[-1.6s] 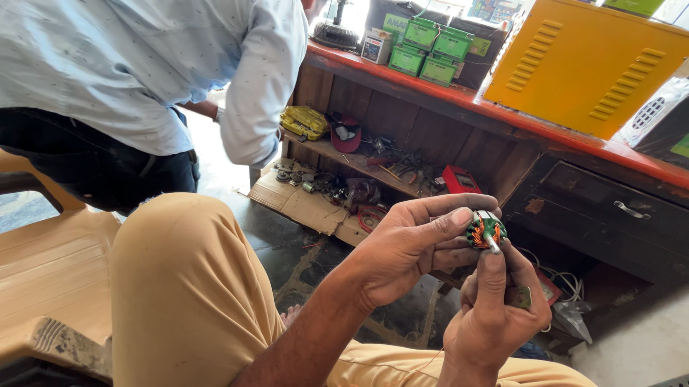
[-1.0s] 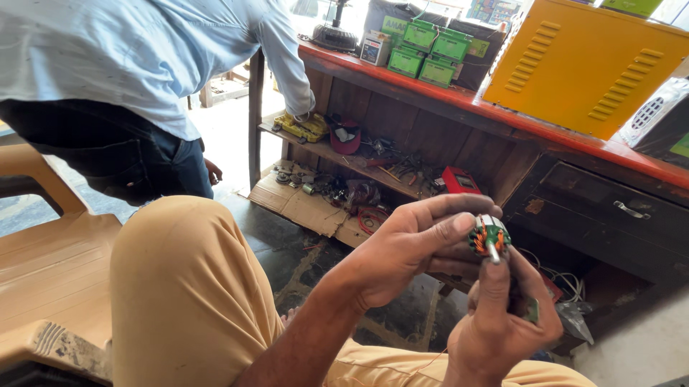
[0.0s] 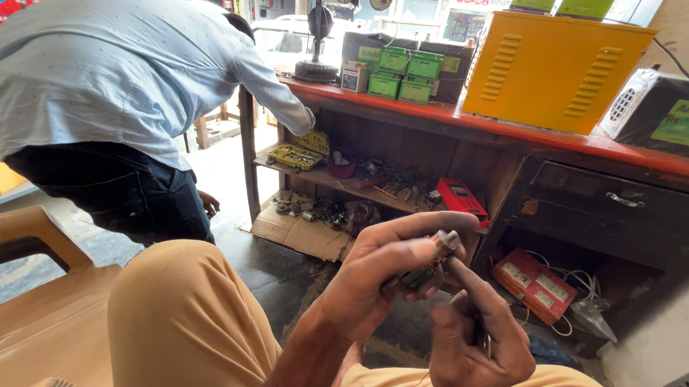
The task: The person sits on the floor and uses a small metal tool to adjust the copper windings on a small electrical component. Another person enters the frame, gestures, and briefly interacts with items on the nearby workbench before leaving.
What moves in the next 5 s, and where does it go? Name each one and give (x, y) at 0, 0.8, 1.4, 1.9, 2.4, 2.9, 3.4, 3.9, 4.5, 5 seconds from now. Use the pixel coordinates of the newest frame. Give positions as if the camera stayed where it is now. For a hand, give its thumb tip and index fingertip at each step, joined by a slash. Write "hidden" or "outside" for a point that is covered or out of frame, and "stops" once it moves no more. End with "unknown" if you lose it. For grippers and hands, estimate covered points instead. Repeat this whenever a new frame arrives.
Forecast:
small copper-wound motor armature: (420, 268) (401, 256) (392, 243) (389, 238) (410, 238) (402, 235) (410, 259) (430, 282) (417, 282) (428, 291)
flat metal blade tool: (487, 343) (463, 334) (447, 323) (435, 314) (471, 316) (459, 319) (459, 329) (496, 320) (499, 328) (496, 313)
left hand: (423, 245)/(465, 223) (402, 221)/(435, 226) (395, 214)/(410, 207) (389, 208)/(403, 204) (398, 213)/(427, 195) (413, 239)/(418, 202) (422, 222)/(435, 240) (435, 242)/(452, 275) (451, 330)/(450, 228) (429, 252)/(465, 267)
right hand: (436, 295)/(461, 263) (424, 279)/(433, 263) (417, 279)/(414, 241) (408, 277)/(406, 256) (425, 278)/(428, 265) (414, 278)/(422, 268) (422, 277)/(429, 265) (450, 271)/(453, 266) (448, 289)/(451, 277) (451, 280)/(447, 274)

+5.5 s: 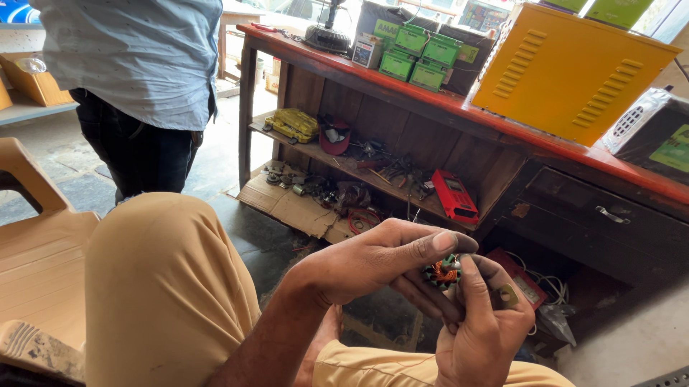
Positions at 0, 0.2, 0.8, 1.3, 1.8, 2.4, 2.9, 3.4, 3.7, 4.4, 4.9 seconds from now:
small copper-wound motor armature: (442, 270) (443, 269) (435, 272) (445, 272) (449, 269) (450, 252) (459, 267) (470, 256) (459, 254) (460, 255) (431, 226)
flat metal blade tool: (505, 297) (506, 297) (508, 313) (510, 321) (511, 321) (502, 326) (513, 348) (527, 348) (507, 337) (524, 325) (509, 312)
left hand: (443, 232)/(474, 251) (442, 225)/(474, 251) (436, 295)/(486, 208) (453, 297)/(490, 216) (448, 297)/(482, 213) (455, 286)/(492, 221) (468, 305)/(510, 239) (474, 274)/(510, 242) (452, 273)/(494, 247) (456, 269)/(490, 245) (415, 235)/(453, 216)
right hand: (468, 263)/(462, 260) (471, 262)/(463, 258) (460, 275)/(459, 267) (468, 277)/(471, 269) (475, 274)/(476, 267) (468, 273)/(478, 274) (487, 281)/(499, 289) (488, 283)/(495, 283) (475, 278)/(483, 278) (487, 275)/(486, 275) (490, 273)/(491, 272)

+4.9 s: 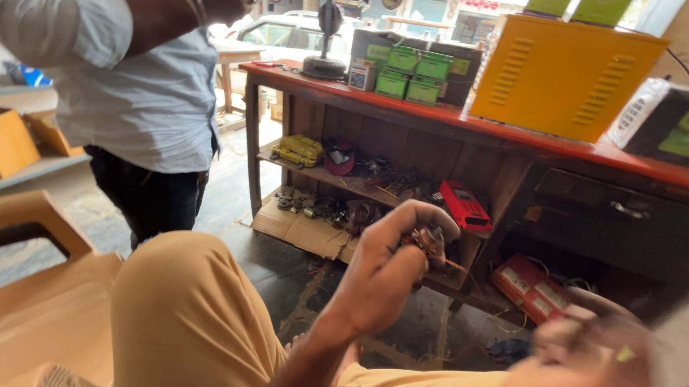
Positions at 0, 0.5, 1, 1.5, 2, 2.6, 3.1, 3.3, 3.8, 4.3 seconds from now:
small copper-wound motor armature: (428, 245) (436, 249) (455, 255) (464, 266) (466, 269) (462, 269) (456, 265) (459, 266) (459, 270) (458, 272)
flat metal blade tool: (515, 327) (495, 314) (508, 302) (514, 319) (525, 322) (513, 310) (517, 313) (515, 310) (533, 325) (526, 322)
left hand: (414, 255)/(450, 234) (435, 255)/(467, 236) (446, 262)/(483, 244) (456, 273)/(489, 251) (458, 276)/(492, 258) (451, 274)/(485, 252) (445, 272)/(478, 255) (448, 271)/(480, 257) (447, 279)/(484, 259) (443, 279)/(482, 259)
right hand: (494, 289)/(495, 286) (504, 295)/(508, 276) (488, 284)/(494, 278) (485, 288)/(493, 289) (499, 282)/(516, 290) (488, 280)/(495, 275) (508, 299)/(518, 296) (506, 295)/(512, 290) (523, 300)/(518, 296) (515, 302)/(523, 299)

